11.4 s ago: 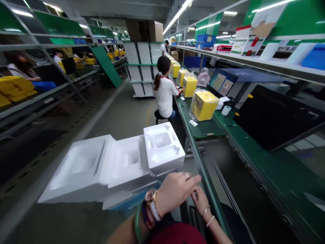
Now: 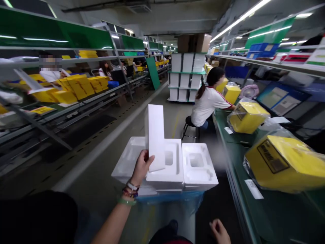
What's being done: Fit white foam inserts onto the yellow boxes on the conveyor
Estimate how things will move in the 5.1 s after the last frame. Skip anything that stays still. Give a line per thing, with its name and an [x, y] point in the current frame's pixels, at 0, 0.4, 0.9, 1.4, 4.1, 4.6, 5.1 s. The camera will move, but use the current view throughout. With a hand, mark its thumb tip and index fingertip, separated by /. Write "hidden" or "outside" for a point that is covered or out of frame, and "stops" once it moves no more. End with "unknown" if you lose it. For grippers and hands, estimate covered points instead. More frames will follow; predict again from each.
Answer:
white foam insert: [155, 138] [209, 173] [204, 162] [184, 168] [309, 147] [302, 148] [302, 146]
left hand: [155, 157]/[153, 154] [207, 212]/[210, 192] [186, 201]/[190, 196] [149, 180]/[153, 180] unknown
right hand: [209, 215]/[210, 219] [216, 201]/[220, 183] [208, 199]/[207, 184] [190, 195]/[183, 184] [293, 147]/[292, 145] [288, 151]/[286, 146] [290, 200]/[278, 186]

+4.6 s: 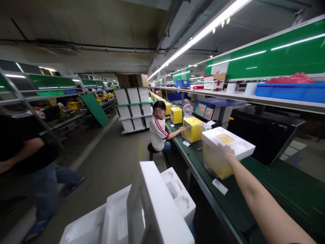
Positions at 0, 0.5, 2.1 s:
right hand: [221, 147]/[219, 144] [236, 191]/[228, 182] [233, 181]/[230, 179]

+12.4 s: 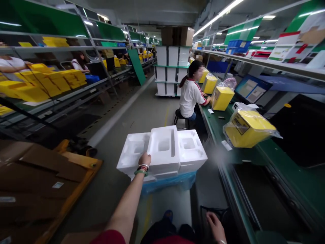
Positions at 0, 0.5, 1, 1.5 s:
white foam insert: [163, 146] [205, 186] [213, 178] [309, 169]
white foam insert: hidden [163, 149] [164, 147] [181, 133]
left hand: [150, 155]/[150, 155] [183, 178]/[183, 178] [162, 164]/[164, 163] [185, 140]/[178, 138]

